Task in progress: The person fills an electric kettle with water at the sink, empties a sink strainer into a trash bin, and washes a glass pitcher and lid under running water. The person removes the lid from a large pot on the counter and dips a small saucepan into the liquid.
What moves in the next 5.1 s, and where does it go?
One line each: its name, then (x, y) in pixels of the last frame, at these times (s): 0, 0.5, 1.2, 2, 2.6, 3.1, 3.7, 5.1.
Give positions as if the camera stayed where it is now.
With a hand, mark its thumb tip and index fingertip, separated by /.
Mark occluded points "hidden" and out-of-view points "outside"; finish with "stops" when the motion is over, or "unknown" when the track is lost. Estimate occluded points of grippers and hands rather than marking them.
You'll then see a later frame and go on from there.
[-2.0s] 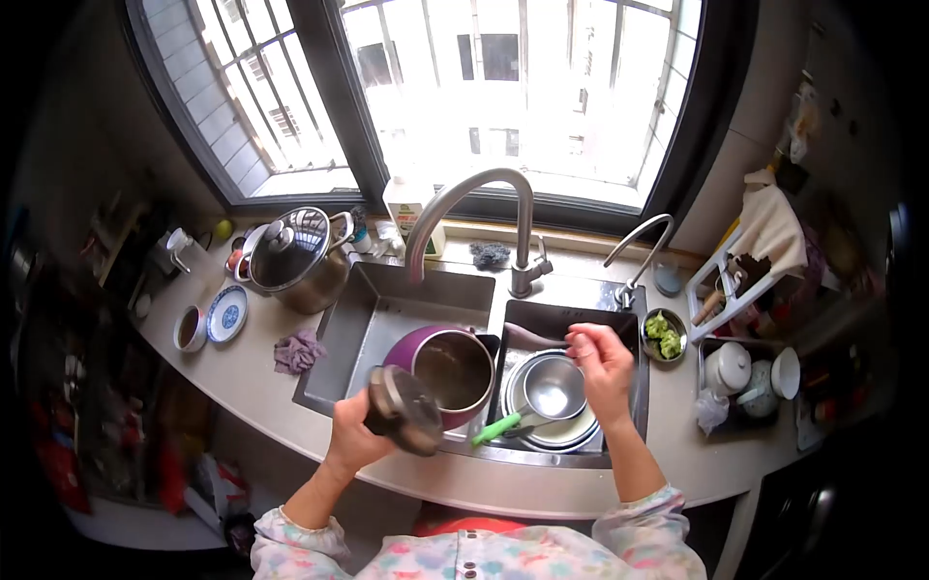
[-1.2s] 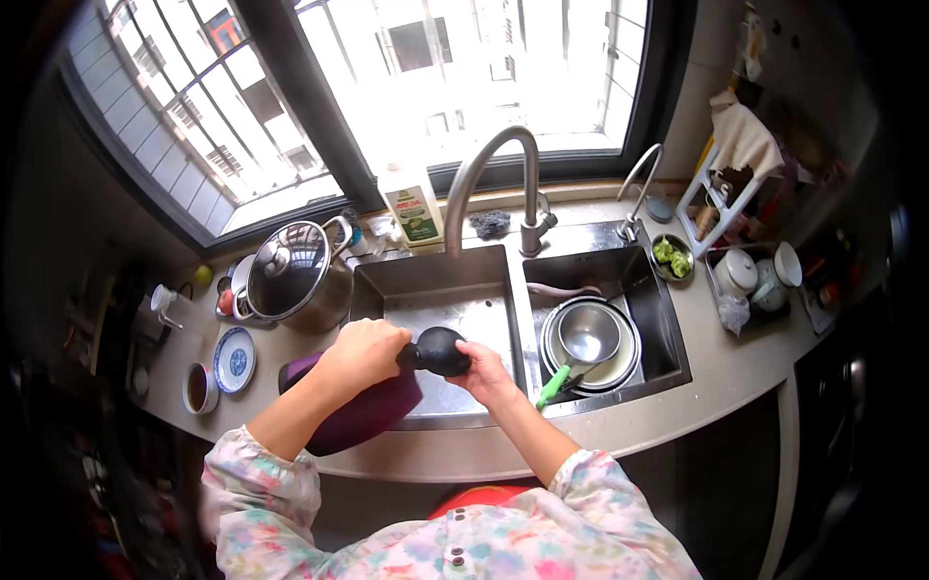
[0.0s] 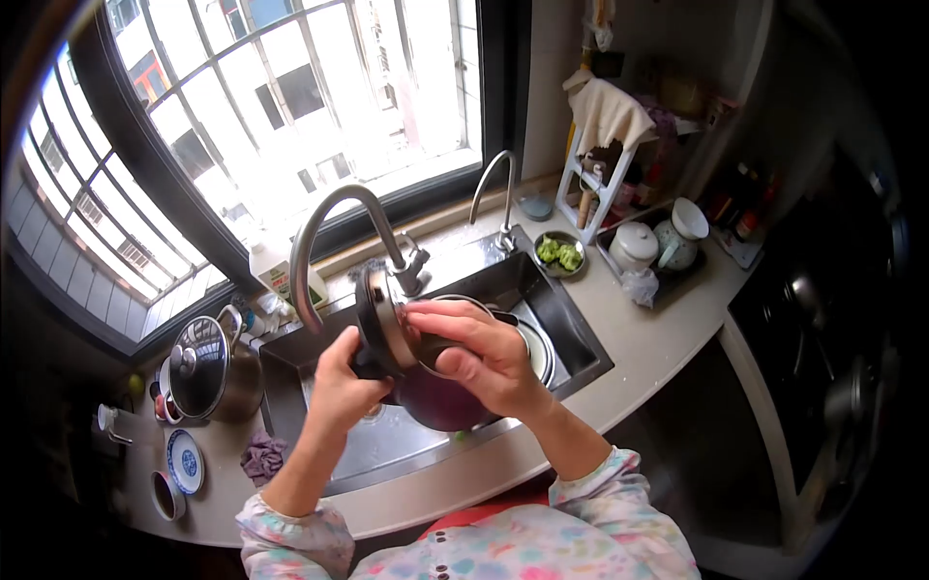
purple electric kettle: (436, 370) (486, 303) (483, 293) (478, 288) (472, 299) (470, 297) (466, 316) (452, 381)
left hand: (392, 378)/(383, 348) (452, 331)/(438, 311) (461, 321)/(444, 304) (457, 321)/(439, 307) (459, 319)/(448, 302) (457, 323)/(446, 305) (445, 356)/(423, 338) (441, 381)/(430, 374)
right hand: (443, 349)/(429, 307) (512, 243)/(510, 231) (468, 239)/(448, 244) (455, 255)/(453, 235) (494, 261)/(491, 246) (503, 254)/(503, 252) (515, 229)/(514, 227) (489, 363)/(478, 350)

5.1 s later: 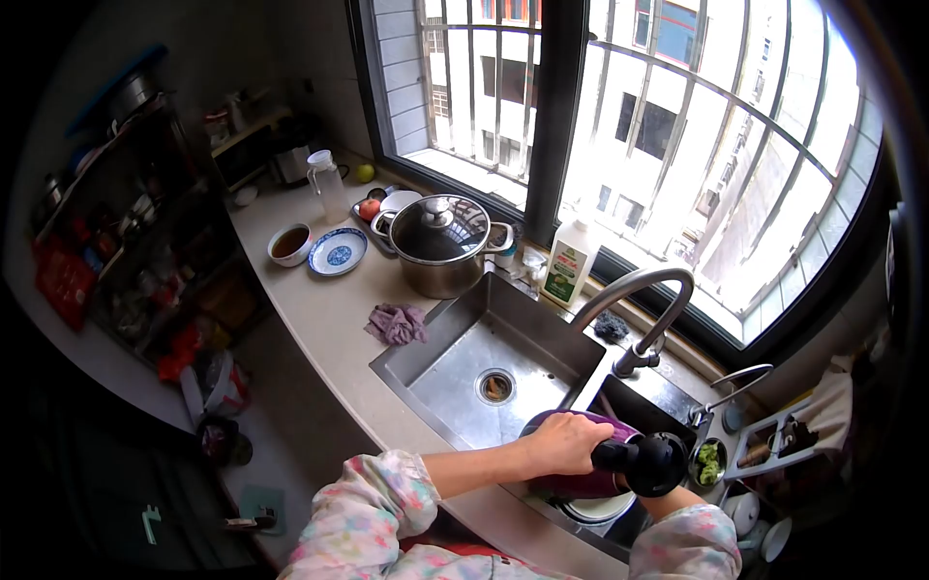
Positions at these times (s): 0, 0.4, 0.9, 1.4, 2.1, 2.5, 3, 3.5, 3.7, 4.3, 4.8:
purple electric kettle: (588, 457) (578, 458) (579, 457) (522, 416) (474, 364) (500, 367) (677, 442) (669, 439) (671, 437) (661, 441) (649, 439)
left hand: (597, 452)/(598, 441) (590, 458)/(598, 439) (589, 460)/(589, 445) (543, 409)/(560, 372) (499, 375)/(507, 374) (525, 374)/(538, 371) (633, 426)/(651, 401) (644, 432)/(656, 404) (651, 431)/(657, 402) (666, 416)/(652, 393) (668, 433)/(665, 404)
right hand: (610, 473)/(616, 458) (603, 465)/(608, 449) (589, 462)/(592, 445) (584, 403)/(575, 382) (545, 413)/(538, 401) (572, 405)/(574, 389) (705, 424)/(716, 397) (704, 423)/(707, 415) (699, 424)/(703, 414) (658, 418)/(684, 405) (666, 447)/(655, 435)

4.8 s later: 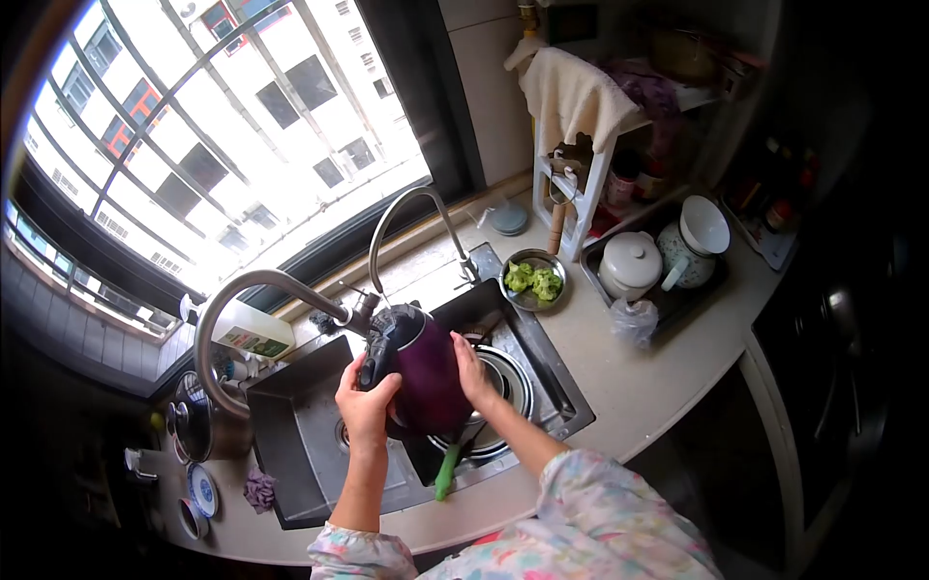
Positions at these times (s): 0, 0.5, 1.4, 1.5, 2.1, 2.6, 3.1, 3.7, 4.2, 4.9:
purple electric kettle: (421, 371) (416, 370) (431, 358) (425, 355) (428, 371) (403, 435) (375, 456) (362, 472) (263, 530) (225, 529)
left hand: (397, 376)/(374, 353) (410, 378)/(381, 355) (377, 382)/(374, 368) (373, 380)/(368, 373) (371, 403)/(363, 385) (311, 495)/(320, 466) (312, 490)/(320, 492) (309, 498)/(314, 503) (210, 563)/(212, 552) (206, 555)/(208, 554)
right hand: (462, 339)/(449, 337) (391, 339)/(415, 306) (358, 397)/(334, 367) (388, 366)/(375, 346) (465, 281)/(466, 273) (402, 336)/(411, 306) (264, 464)/(287, 421) (249, 465)/(284, 446) (276, 452)/(286, 439) (357, 427)/(352, 424)

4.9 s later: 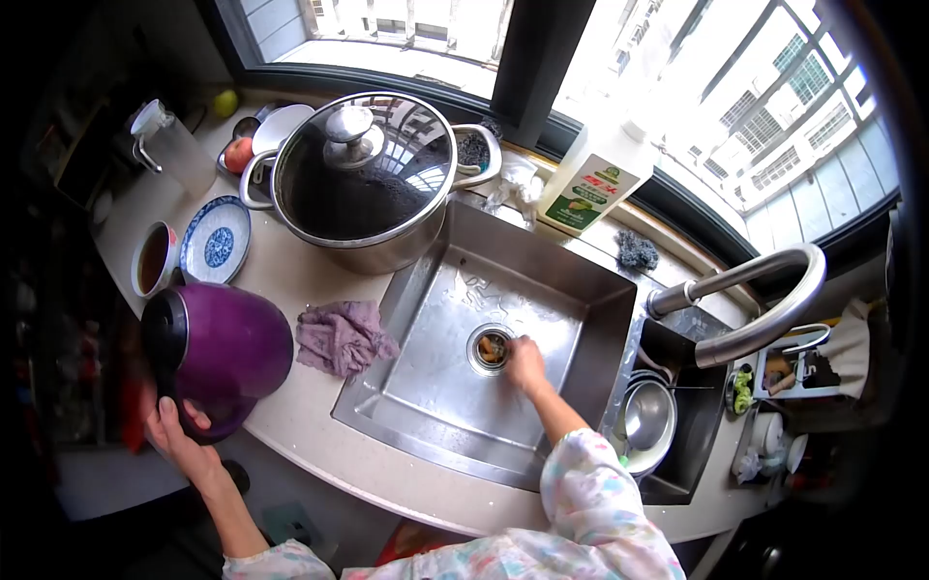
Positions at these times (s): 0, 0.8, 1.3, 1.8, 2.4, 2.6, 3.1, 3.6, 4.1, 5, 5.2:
purple electric kettle: (218, 348) (213, 331) (217, 320) stops
metal sink strainer: (492, 348) (492, 348) (493, 350) (472, 376) (425, 432) (273, 489) (161, 526) (169, 504) (196, 489) stops
left hand: (164, 399)/(165, 388) (162, 383)/(153, 362) (167, 370)/(159, 349) (224, 484)/(213, 474) (273, 572)/(268, 564) (240, 564)/(237, 557) (174, 539)/(171, 536) (180, 518)/(184, 518) (202, 512)/(207, 511) (195, 508)/(195, 501) (195, 507)/(194, 501)
right hand: (517, 354)/(510, 345) (466, 284)/(461, 269) (499, 371)/(494, 364) (487, 368)/(475, 351) (430, 459)/(430, 453) (293, 516)/(280, 510) (167, 533)/(159, 527) (171, 508)/(159, 501) (195, 497)/(188, 483) (190, 491)/(189, 490) (191, 490)/(189, 489)

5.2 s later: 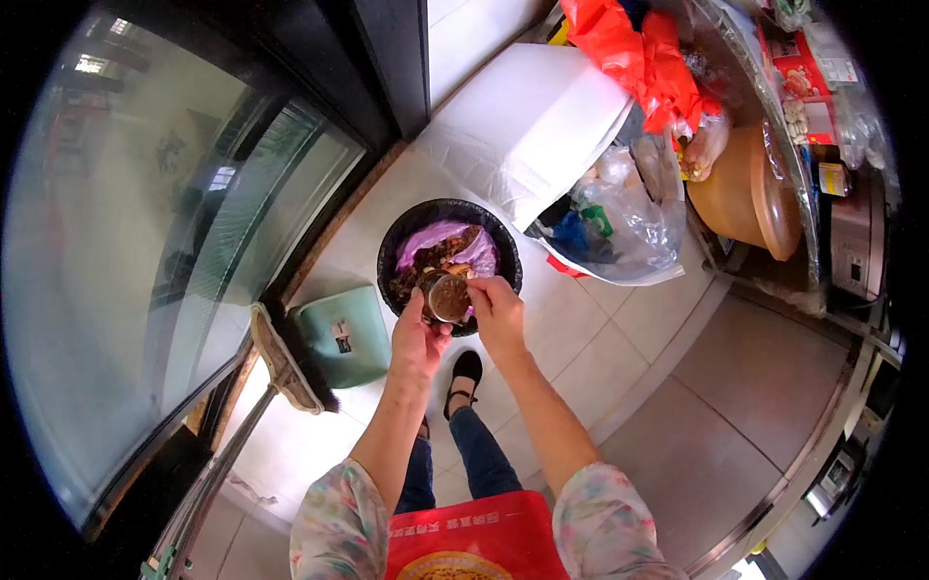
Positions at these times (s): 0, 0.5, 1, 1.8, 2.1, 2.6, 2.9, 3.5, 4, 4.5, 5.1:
metal sink strainer: (447, 297) (451, 279) (438, 288) (497, 358) outside outside hidden hidden outside (493, 513) (524, 435)
left hand: (414, 288)/(435, 293) (419, 274)/(443, 268) (431, 277)/(455, 267) (489, 382)/(483, 385) outside unknown
right hand: (472, 293)/(473, 282) (469, 275)/(472, 265) (433, 292)/(438, 263) (571, 354)/(540, 337) outside/(618, 550) outside unknown

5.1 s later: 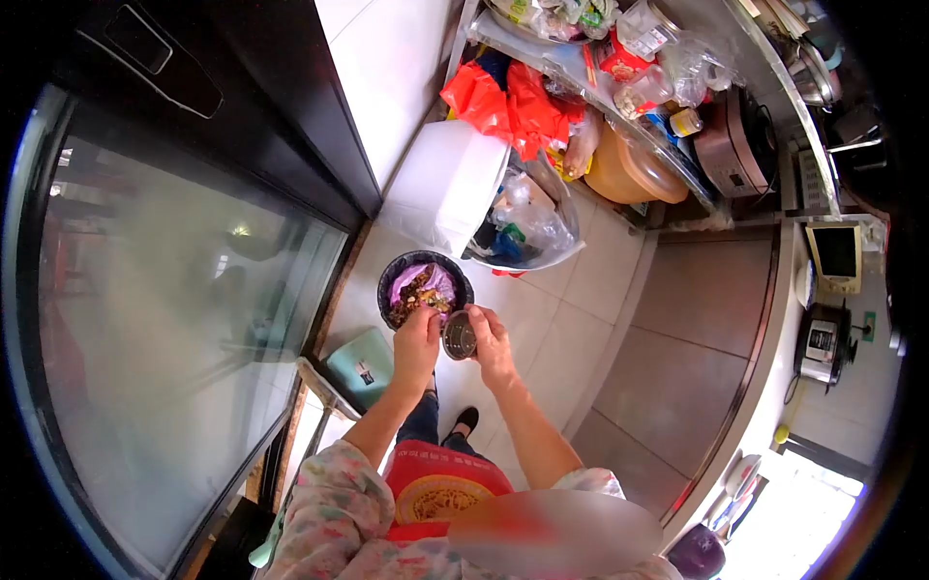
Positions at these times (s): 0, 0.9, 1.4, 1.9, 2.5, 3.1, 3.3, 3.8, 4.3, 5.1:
metal sink strainer: (460, 335) (448, 302) (492, 336) (528, 362) (580, 460) outside outside outside stops
left hand: (440, 318)/(433, 314) (426, 290)/(429, 281) (436, 309)/(432, 301) (492, 341)/(489, 341) (489, 343)/(486, 343) outside outside (625, 577)/(624, 575) (612, 562)/(610, 560) outside
right hand: (475, 309)/(466, 308) (447, 305)/(457, 288) (517, 325)/(499, 314) (560, 354)/(541, 339) (607, 455)/(593, 439) outside outside outside outside outside

